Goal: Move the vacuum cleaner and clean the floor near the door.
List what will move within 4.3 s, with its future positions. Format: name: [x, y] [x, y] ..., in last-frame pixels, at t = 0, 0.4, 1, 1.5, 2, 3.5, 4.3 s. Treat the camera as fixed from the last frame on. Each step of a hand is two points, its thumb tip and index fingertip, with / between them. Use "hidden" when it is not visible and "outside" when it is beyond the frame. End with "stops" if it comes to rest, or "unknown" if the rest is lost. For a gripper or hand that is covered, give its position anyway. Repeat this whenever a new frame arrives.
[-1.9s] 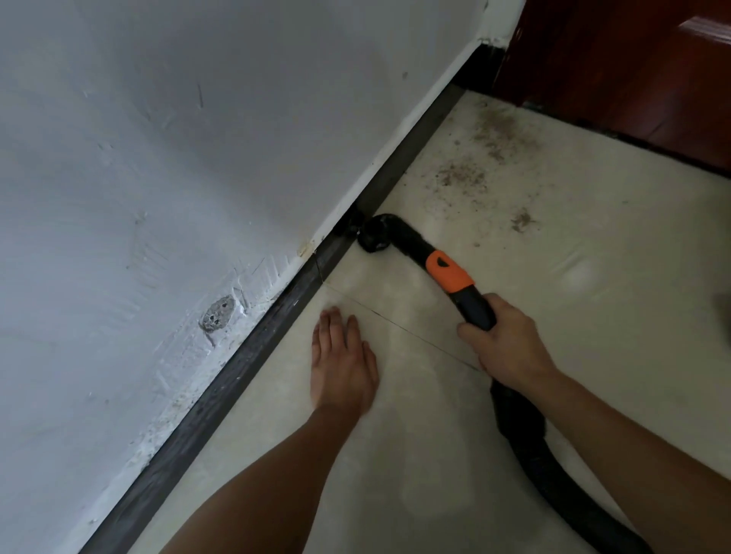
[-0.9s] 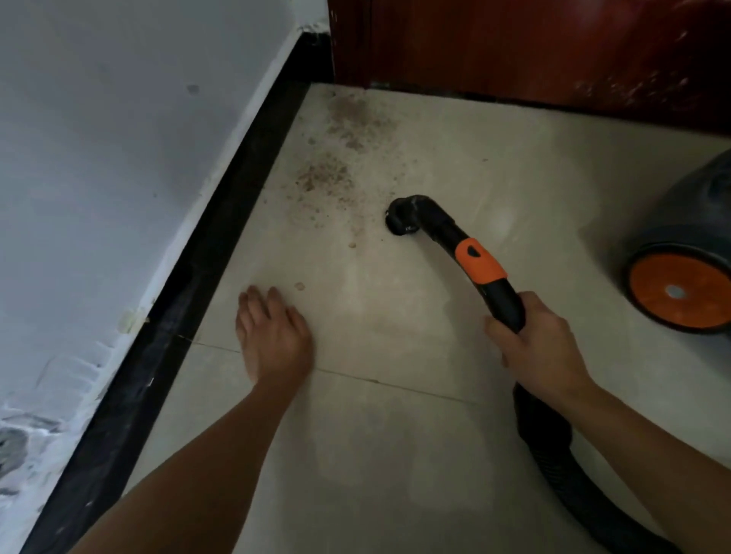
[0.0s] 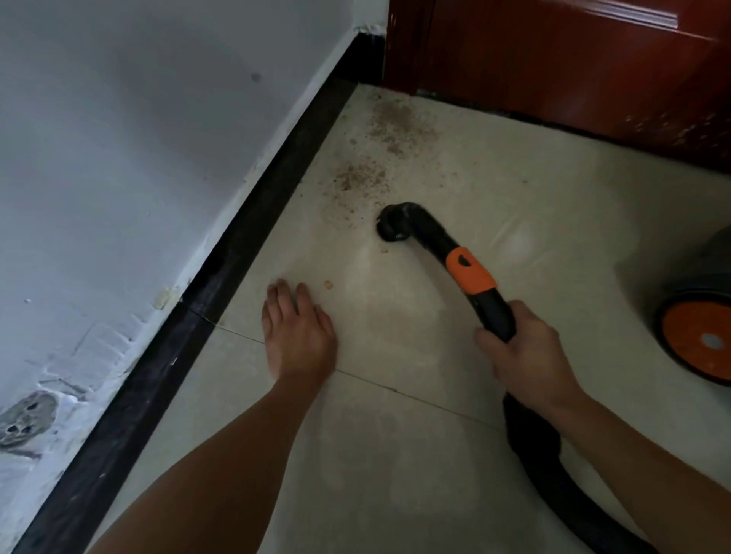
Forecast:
black vacuum hose with orange-trimmed wand: [480, 286] [473, 250] [430, 253] [470, 213] [414, 196] [549, 280] [493, 226]
left hand: [315, 307]/[296, 285] [316, 307]/[297, 287] [318, 306]/[297, 285] [318, 307]/[297, 288] [318, 308]/[296, 291] [315, 310]/[297, 289] [344, 230]/[327, 219]
right hand: [477, 334]/[491, 329] [470, 295]/[484, 293] [432, 293]/[442, 285] [465, 251]/[476, 251] [416, 234]/[428, 230] [541, 327]/[554, 330] [491, 265]/[498, 255]

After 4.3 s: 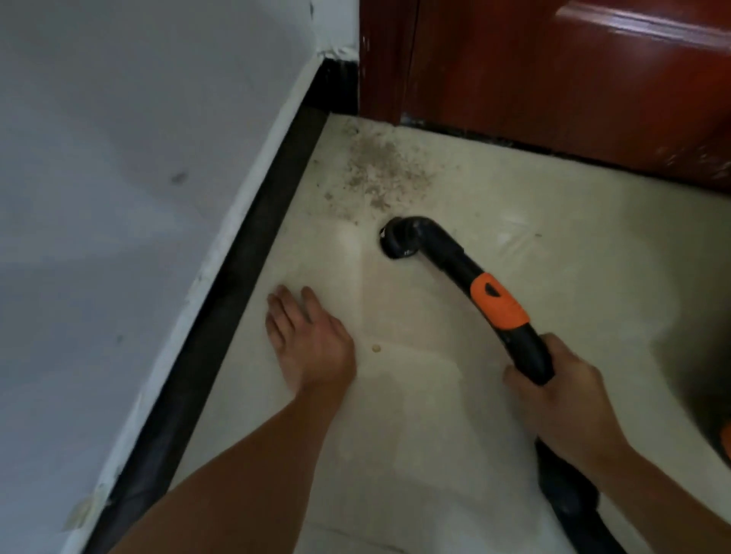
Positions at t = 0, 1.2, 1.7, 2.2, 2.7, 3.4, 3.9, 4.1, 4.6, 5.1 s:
black vacuum hose with orange-trimmed wand: [509, 320] [415, 262] [587, 296] [522, 269] [494, 223] [410, 175] [547, 261] [540, 210] [475, 194] [444, 168]
right hand: [509, 372]/[518, 362] [425, 309]/[432, 296] [571, 344]/[584, 335] [518, 318]/[531, 305] [490, 267]/[504, 257] [410, 217]/[421, 207] [535, 310]/[546, 302] [527, 255]/[538, 249] [472, 238]/[484, 228] [443, 208]/[458, 203]

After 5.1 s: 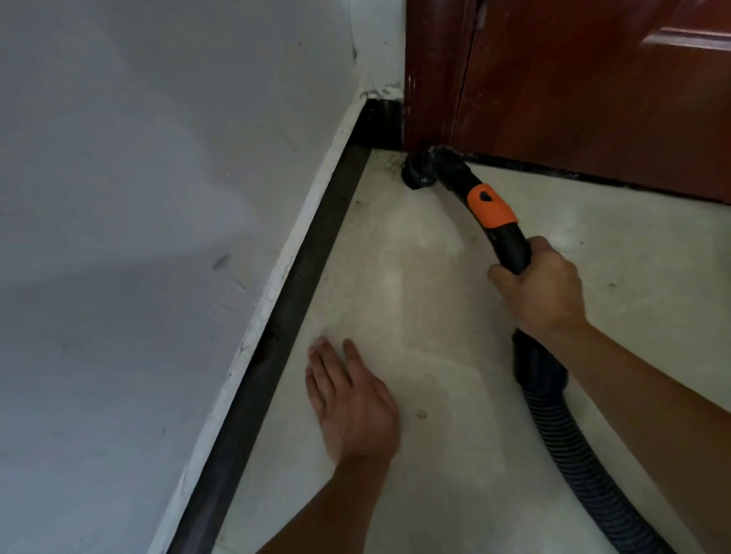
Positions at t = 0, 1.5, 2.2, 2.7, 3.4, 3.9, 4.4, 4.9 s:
black vacuum hose with orange-trimmed wand: [499, 220] [573, 241] outside outside outside outside outside outside
left hand: [368, 377]/[343, 348] [367, 378]/[341, 349] [362, 379]/[338, 349] [364, 380]/[340, 350] [362, 377]/[341, 348] [383, 530]/[372, 482] outside outside
right hand: [498, 265]/[515, 257] [569, 282]/[603, 270] outside [727, 399]/outside outside outside outside outside

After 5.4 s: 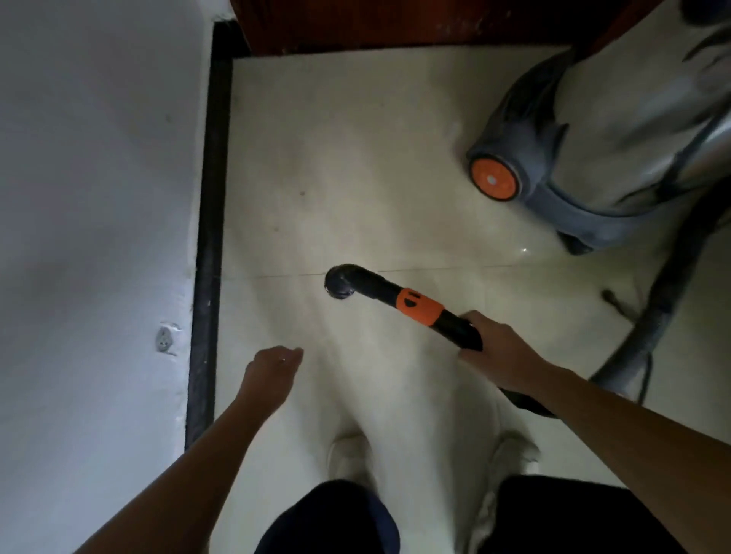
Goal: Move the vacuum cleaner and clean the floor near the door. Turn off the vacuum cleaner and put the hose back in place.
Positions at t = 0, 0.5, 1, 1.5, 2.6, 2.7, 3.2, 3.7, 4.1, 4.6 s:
black vacuum hose with orange-trimmed wand: [432, 314] outside hidden outside outside outside outside outside outside hidden
gray and orange canister vacuum cleaner: [628, 126] [628, 126] [628, 126] [671, 84] outside outside stops
left hand: [300, 351]/[302, 367] outside/[667, 75] unknown
right hand: [461, 355]/[456, 334] outside unknown

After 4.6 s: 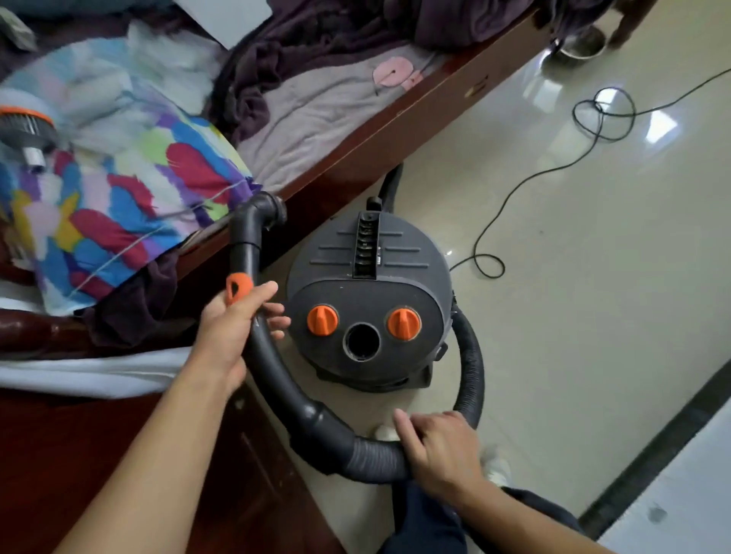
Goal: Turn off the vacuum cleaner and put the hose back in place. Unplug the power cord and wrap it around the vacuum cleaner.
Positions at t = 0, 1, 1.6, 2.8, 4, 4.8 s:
black vacuum hose with orange-trimmed wand: [263, 360] [333, 174] [437, 171] [424, 225] hidden hidden
left hand: [273, 287]/[265, 292] [292, 224]/[325, 179] [315, 210]/[302, 211] [387, 223]/[378, 217] unknown
right hand: [396, 410]/[424, 452] [385, 177]/[387, 128] [476, 203]/[486, 198] [456, 248]/[453, 243] unknown

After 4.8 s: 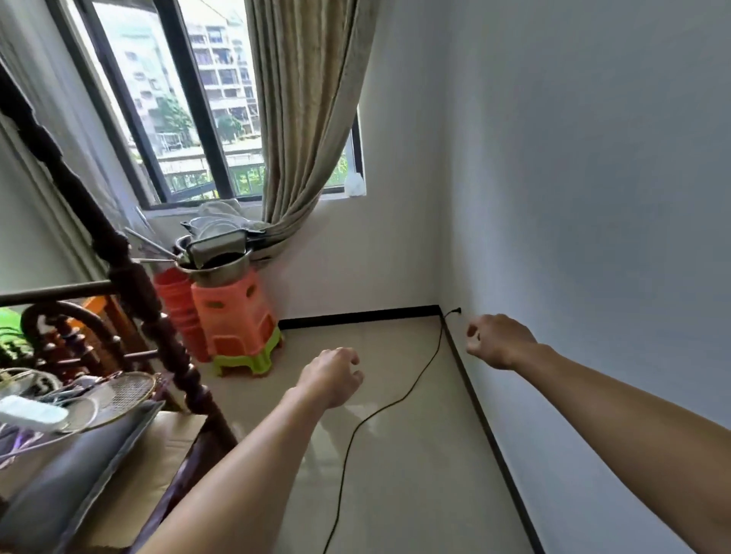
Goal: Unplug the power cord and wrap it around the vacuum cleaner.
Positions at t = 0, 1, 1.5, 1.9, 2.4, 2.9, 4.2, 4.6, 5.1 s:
black power cord with plug: [368, 418] [368, 418] [368, 418] [368, 418] [422, 324] [419, 320] [440, 244] [438, 240] [422, 261]
left hand: [361, 371]/[357, 361] [365, 245]/[365, 246] [394, 246]/[394, 248] [409, 263]/[409, 266] [408, 296]/[409, 299] [414, 293]/[415, 296] [436, 230]/[433, 231] [468, 207]/[462, 206] [447, 242]/[447, 246]
right hand: [467, 344]/[469, 334] [419, 247]/[422, 249] [436, 266]/[439, 270] [440, 286]/[438, 289] [451, 316]/[448, 319] [435, 317]/[431, 319] [432, 263]/[422, 268] [404, 283]/[395, 281] [402, 275]/[397, 282]

